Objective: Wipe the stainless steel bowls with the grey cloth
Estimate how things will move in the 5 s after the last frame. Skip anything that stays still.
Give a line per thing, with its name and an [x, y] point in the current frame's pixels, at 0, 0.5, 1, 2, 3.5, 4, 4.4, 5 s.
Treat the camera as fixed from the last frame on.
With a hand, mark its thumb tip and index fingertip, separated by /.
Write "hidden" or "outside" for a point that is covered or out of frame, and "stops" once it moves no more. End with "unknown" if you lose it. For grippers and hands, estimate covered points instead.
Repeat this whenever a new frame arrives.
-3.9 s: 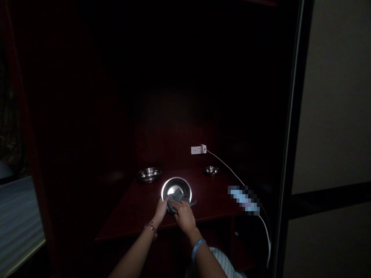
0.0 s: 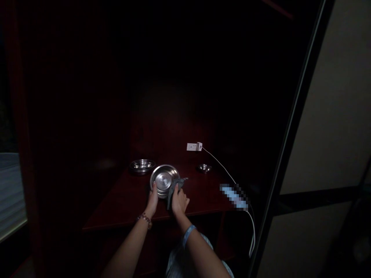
left hand: [155, 181]/[159, 180] [156, 181]/[159, 180] [162, 182]/[163, 181] [168, 188]/[169, 187] stops
right hand: [176, 185]/[176, 190] [172, 185]/[170, 185] [174, 186]/[171, 188] [174, 186]/[174, 184] stops

